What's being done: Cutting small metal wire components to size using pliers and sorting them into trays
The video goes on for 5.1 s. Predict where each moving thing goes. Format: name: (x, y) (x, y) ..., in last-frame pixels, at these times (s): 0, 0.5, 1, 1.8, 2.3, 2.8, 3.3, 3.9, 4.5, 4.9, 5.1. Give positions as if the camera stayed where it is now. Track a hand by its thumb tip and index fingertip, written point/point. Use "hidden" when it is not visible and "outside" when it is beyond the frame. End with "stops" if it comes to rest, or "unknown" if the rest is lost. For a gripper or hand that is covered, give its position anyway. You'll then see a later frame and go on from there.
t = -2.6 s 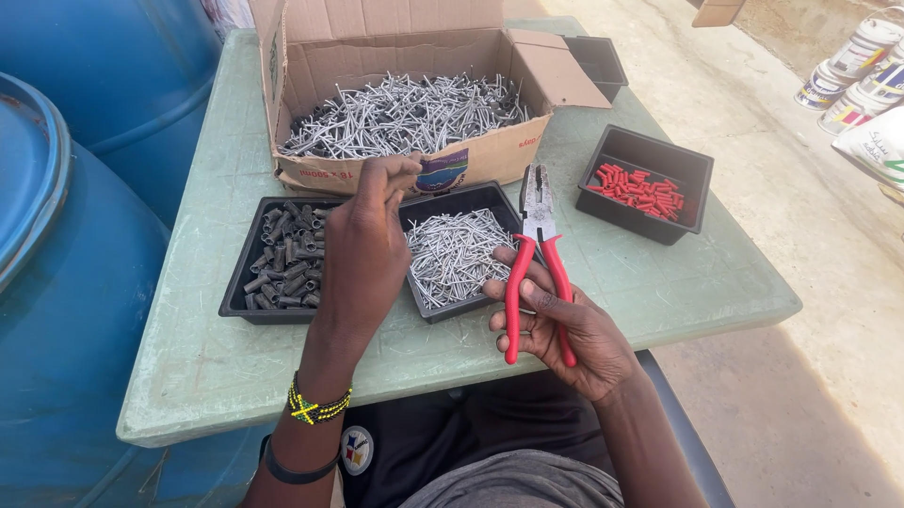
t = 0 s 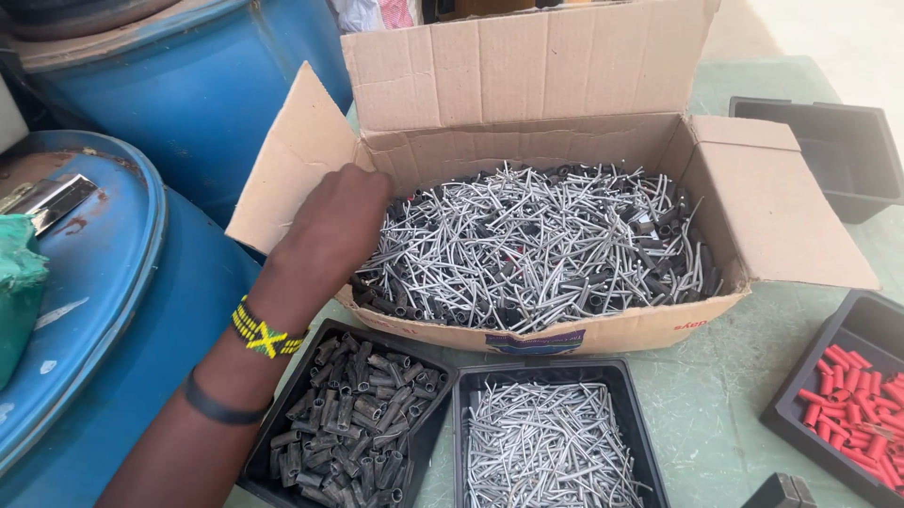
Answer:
left hand: (362, 208)/(374, 206) (376, 213)/(384, 213) (472, 329)/(494, 313) outside outside outside outside outside outside outside outside

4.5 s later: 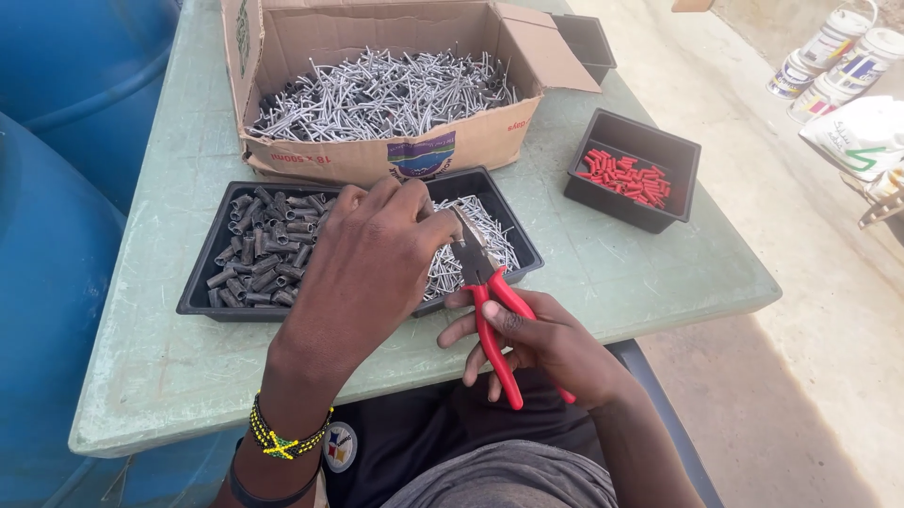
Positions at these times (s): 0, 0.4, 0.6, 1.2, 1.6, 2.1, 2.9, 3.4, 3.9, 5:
red-handled pliers: (487, 286) (489, 281) (487, 275) (489, 274) (494, 275) (516, 284) (527, 272) (505, 271) (483, 294) (506, 280)
small silver wire piece: (459, 230) (456, 231) (464, 220) (458, 201) hidden hidden hidden hidden hidden hidden
small silver wire piece: hidden hidden hidden hidden hidden hidden hidden hidden (465, 215) (492, 224)
left hand: (409, 228)/(437, 235) (430, 224)/(424, 234) (442, 225)/(426, 241) (441, 194)/(406, 238) (445, 190)/(405, 234) (447, 168)/(447, 172) (486, 64)/(499, 66) (463, 49)/(446, 57) (452, 196)/(436, 191) (482, 223)/(471, 224)
right hand: (484, 305)/(445, 303) (494, 293)/(440, 300) (490, 289)/(439, 293) (489, 285)/(433, 280) (502, 300)/(431, 273) (538, 313)/(454, 305) (531, 293)/(474, 290) (513, 287)/(453, 276) (487, 307)/(433, 300) (517, 294)/(456, 284)

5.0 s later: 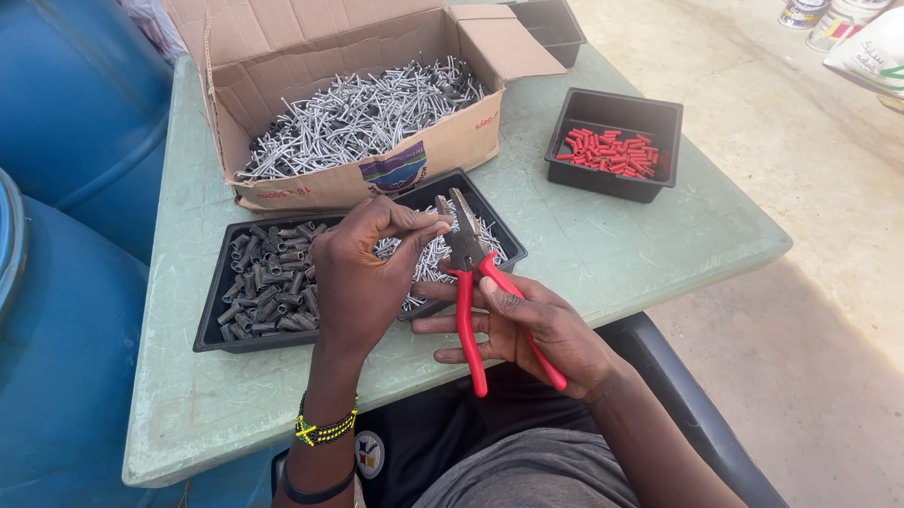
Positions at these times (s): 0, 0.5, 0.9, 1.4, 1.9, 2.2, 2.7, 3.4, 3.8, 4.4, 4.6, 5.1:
red-handled pliers: (473, 272) (473, 281) (469, 287) (468, 284) (472, 286) (468, 295) (466, 289) (468, 288) (481, 284) (468, 286) (470, 280) (475, 279)
small silver wire piece: (451, 223) (451, 237) (448, 239) (443, 239) (439, 246) (431, 256) (434, 239) (422, 227) (422, 220) (420, 210) hidden hidden
left hand: (441, 223)/(430, 227) (441, 227)/(438, 231) (437, 227)/(435, 234) (433, 234)/(423, 239) (429, 237)/(417, 245) (421, 251)/(415, 251) (422, 237)/(412, 246) (406, 224)/(400, 229) (407, 236)/(406, 236) (408, 210)/(402, 216) (397, 210)/(392, 211) (401, 212)/(398, 196)
right hand: (481, 285)/(432, 284) (456, 290)/(436, 321) (455, 290)/(440, 329) (458, 294)/(424, 295) (459, 304)/(439, 292) (459, 316)/(442, 313) (464, 296)/(426, 292) (471, 289)/(429, 301) (463, 298)/(470, 320) (478, 284)/(423, 293) (466, 301)/(423, 280) (497, 339)/(430, 277)

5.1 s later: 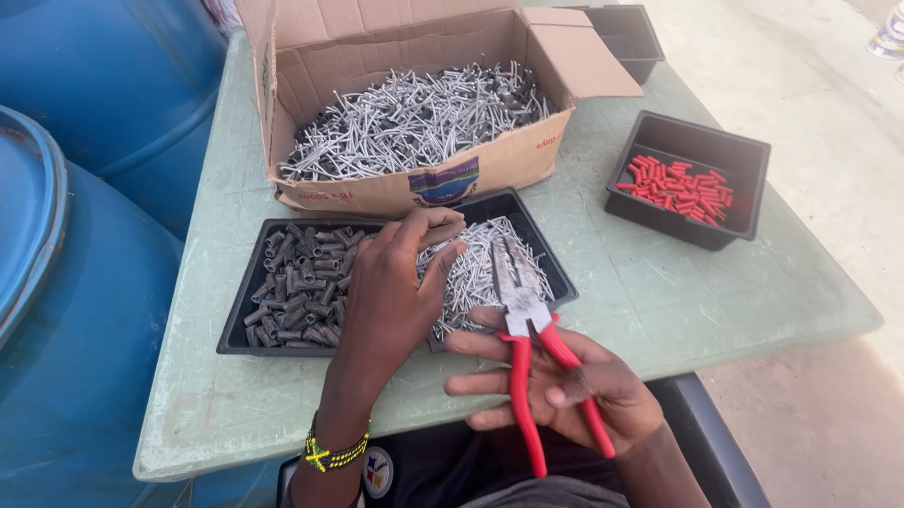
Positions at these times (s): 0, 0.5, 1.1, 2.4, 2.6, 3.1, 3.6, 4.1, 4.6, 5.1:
red-handled pliers: (530, 329) (569, 292) (560, 295) (522, 338) (519, 336) (511, 333) (515, 337) (526, 325) (530, 324) (586, 306)
left hand: (455, 239)/(453, 219) (426, 130)/(437, 132) (426, 91)/(426, 83) (480, 279)/(479, 282) (481, 284)/(483, 286) (473, 282)/(470, 280) (467, 273)/(463, 275) (474, 280)/(475, 274) (465, 262)/(464, 268) (436, 244)/(447, 205)
right hand: (550, 406)/(478, 316) (579, 342)/(526, 282) (565, 341)/(516, 279) (523, 339)/(470, 341) (503, 343)/(478, 376) (493, 335)/(489, 377) (512, 350)/(458, 340) (508, 336)/(484, 347) (522, 332)/(468, 327) (590, 320)/(512, 304)

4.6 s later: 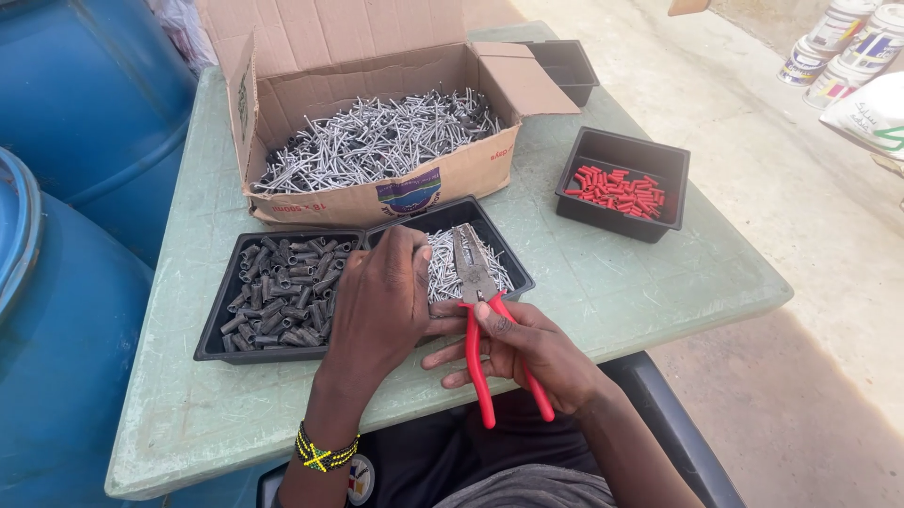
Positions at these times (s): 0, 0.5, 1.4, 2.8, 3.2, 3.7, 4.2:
red-handled pliers: (483, 302) (529, 282) (531, 260) (501, 305) (498, 310) (490, 309) (482, 312)
small silver wire piece: hidden hidden hidden (437, 232) (466, 270) (461, 269) (458, 277)
left hand: (424, 253)/(423, 259) (397, 238)/(405, 203) (380, 92)/(378, 98) (387, 258)/(412, 251) (416, 285)/(446, 278) (436, 283)/(452, 278) (428, 280)/(441, 282)
right hand: (476, 307)/(430, 312) (531, 290)/(468, 289) (534, 264)/(488, 284) (508, 315)/(463, 310) (499, 319)/(454, 319) (484, 305)/(449, 319) (475, 316)/(439, 324)

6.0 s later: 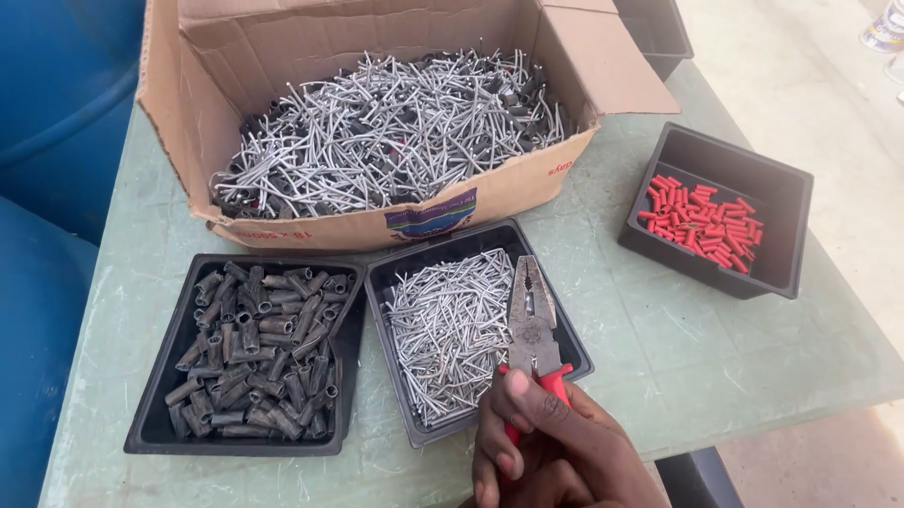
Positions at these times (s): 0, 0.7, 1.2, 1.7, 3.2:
red-handled pliers: (534, 364) (540, 398) (538, 380) (568, 386) (547, 374)
small silver wire piece: hidden (514, 343) (491, 313) (510, 327) hidden
right hand: (508, 375)/(529, 431) (515, 421)/(452, 402) (523, 389)/(452, 398) (542, 401)/(495, 386) (553, 366)/(458, 385)

